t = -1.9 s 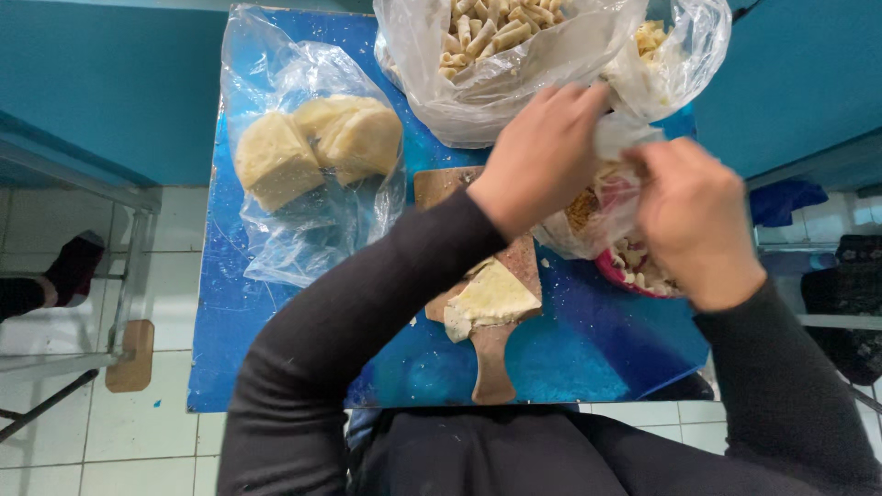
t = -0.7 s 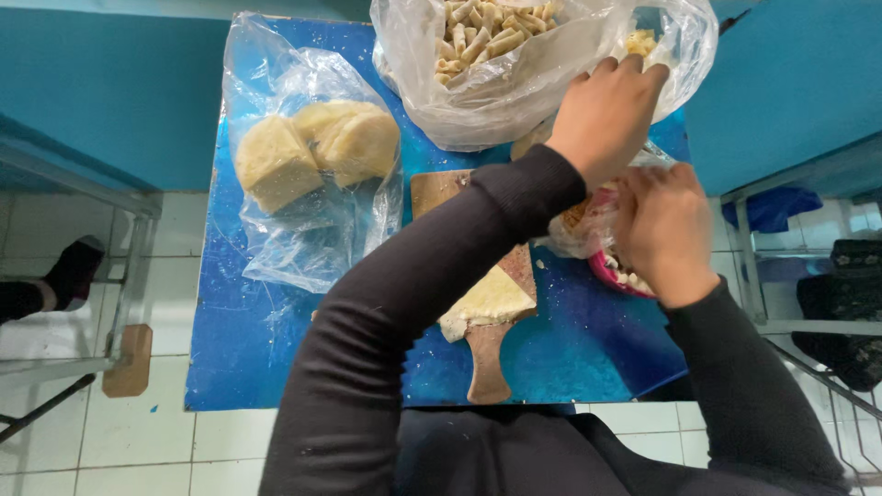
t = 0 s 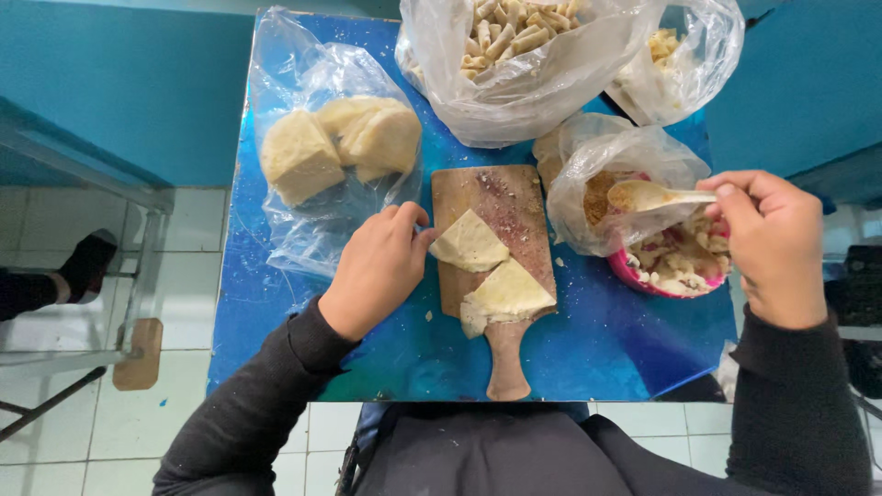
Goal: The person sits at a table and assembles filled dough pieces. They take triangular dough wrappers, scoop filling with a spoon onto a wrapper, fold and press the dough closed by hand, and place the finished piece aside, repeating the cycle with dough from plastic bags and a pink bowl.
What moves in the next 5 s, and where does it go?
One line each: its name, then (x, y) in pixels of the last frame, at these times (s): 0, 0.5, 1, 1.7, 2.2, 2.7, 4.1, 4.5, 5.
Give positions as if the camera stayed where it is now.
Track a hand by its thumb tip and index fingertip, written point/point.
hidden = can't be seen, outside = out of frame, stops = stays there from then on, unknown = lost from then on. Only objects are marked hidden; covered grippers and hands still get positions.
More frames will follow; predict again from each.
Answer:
pale plastic spoon: (659, 197) (540, 226) (505, 237) (619, 216) (621, 196) stops
left hand: (430, 233)/(420, 226) (453, 244)/(437, 228) (452, 244)/(434, 244) (463, 245)/(459, 232) (474, 250)/(470, 232) (463, 253)/(472, 235) (457, 262)/(467, 250) (469, 277)/(466, 258) (467, 251)/(457, 242)
right hand: (724, 185)/(704, 186) (596, 218)/(582, 213) (558, 246)/(540, 236) (694, 222)/(678, 216) (579, 226)/(583, 209) (496, 261)/(502, 252) (501, 274)/(481, 254) (488, 276)/(489, 258) (487, 248)/(501, 248)

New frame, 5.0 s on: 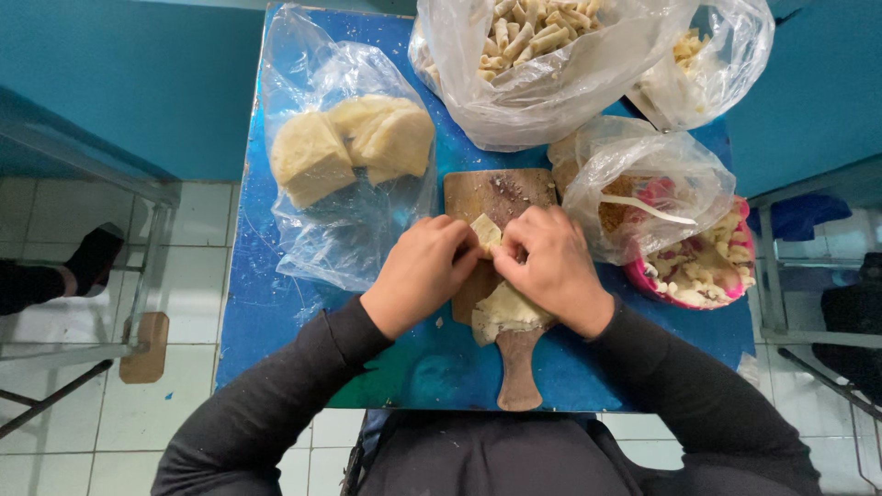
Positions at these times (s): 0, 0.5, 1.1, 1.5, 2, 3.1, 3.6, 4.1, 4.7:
triangular dough wrapper: (485, 236) (488, 231) (489, 230) (490, 240) (486, 238) (478, 220) (508, 211) hidden hidden
triangular dough wrapper: (509, 307) (509, 307) (509, 307) (509, 307) (509, 307) (509, 307) (509, 307) (523, 298) (523, 280)
left hand: (477, 254)/(467, 245) (465, 255)/(470, 249) (469, 254)/(474, 245) (468, 262)/(477, 251) (463, 259)/(472, 250) (444, 247)/(456, 231) (502, 303)/(493, 288) (495, 295)/(501, 280) (485, 281)/(503, 267)
right hand: (498, 251)/(512, 251) (499, 262)/(494, 250) (504, 258)/(495, 241) (504, 257)/(496, 251) (497, 255)/(493, 247) (499, 240)/(482, 214) (526, 206)/(525, 194) (668, 188)/(645, 178) (750, 283)/(728, 274)

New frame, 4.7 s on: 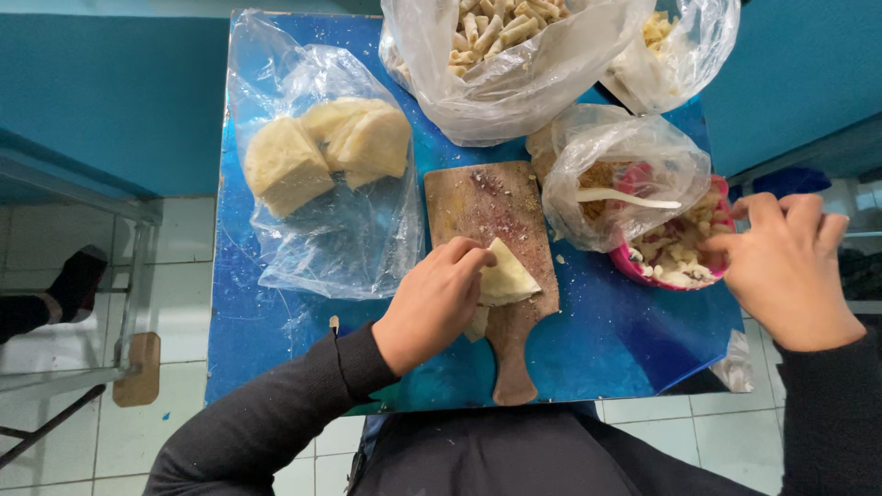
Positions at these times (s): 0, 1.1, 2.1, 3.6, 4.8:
left hand: (475, 278)/(491, 262) (472, 279)/(483, 265) (477, 279)/(476, 253) (473, 279)/(468, 273) (473, 278)/(472, 258)
right hand: (735, 260)/(713, 253) (733, 295)/(718, 268) (701, 287)/(675, 266) (572, 275)/(541, 253) (661, 177)/(648, 175)

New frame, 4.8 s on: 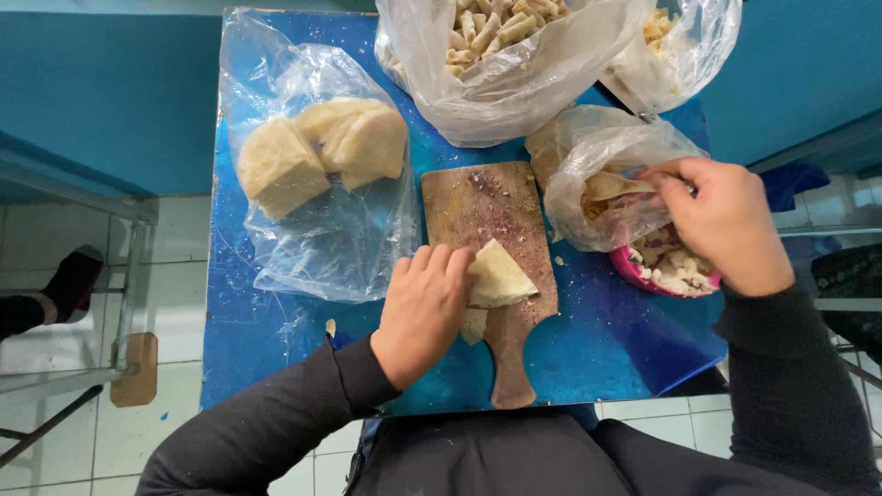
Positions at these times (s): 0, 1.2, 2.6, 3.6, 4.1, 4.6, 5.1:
pale plastic spoon: (630, 186) (532, 269) (632, 187) stops
left hand: (471, 279)/(470, 259) (475, 275)/(476, 249) (484, 282)/(491, 257) (490, 294)/(491, 283) (489, 291)/(492, 282) (479, 300)/(494, 275) (477, 298)/(495, 276)
right hand: (661, 177)/(647, 174) (574, 276)/(566, 263) (530, 294)/(534, 283) (506, 299)/(508, 273) (532, 284)/(527, 270) (528, 282)/(523, 267) (520, 285)/(509, 263)

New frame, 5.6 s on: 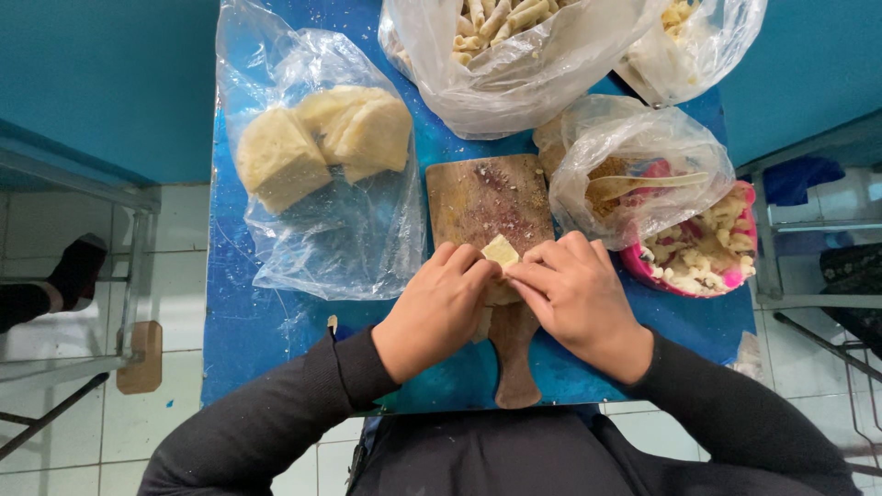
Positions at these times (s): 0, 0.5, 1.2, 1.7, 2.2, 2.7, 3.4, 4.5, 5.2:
triangular dough wrapper: (502, 258) (506, 252) (501, 250) (503, 247) (500, 245) (499, 241) (498, 230) (520, 61) hidden
left hand: (488, 293)/(496, 278) (492, 279)/(496, 263) (487, 266)/(487, 260) (478, 274)/(488, 262) (471, 274)/(483, 258) (475, 268)/(491, 249) (478, 266)/(470, 254) (494, 95)/(509, 62) (471, 260)/(460, 238)
right hand: (519, 287)/(512, 273) (515, 271)/(521, 268) (515, 263)/(516, 260) (516, 277)/(506, 257) (513, 268)/(502, 254) (509, 262)/(504, 243) (517, 252)/(498, 226) (741, 234)/(718, 223) (736, 260)/(723, 257)

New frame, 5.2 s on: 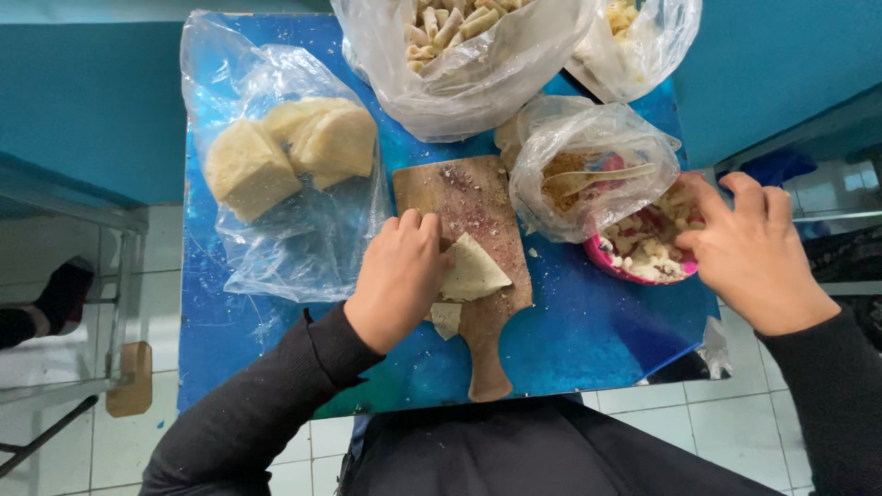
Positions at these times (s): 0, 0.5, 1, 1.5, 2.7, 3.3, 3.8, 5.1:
left hand: (447, 262)/(435, 240) (448, 256)/(434, 241) (444, 258)/(438, 250) (459, 257)/(450, 248) (455, 266)/(456, 235) (457, 271)/(454, 235) (457, 274)/(450, 237) (456, 329)/(456, 315)
right hand: (702, 249)/(691, 247) (735, 272)/(699, 258) (708, 280)/(695, 264) (692, 299)/(665, 263) (684, 317)/(672, 287) (528, 281)/(479, 246) (522, 256)/(478, 226) (663, 314)/(662, 264)

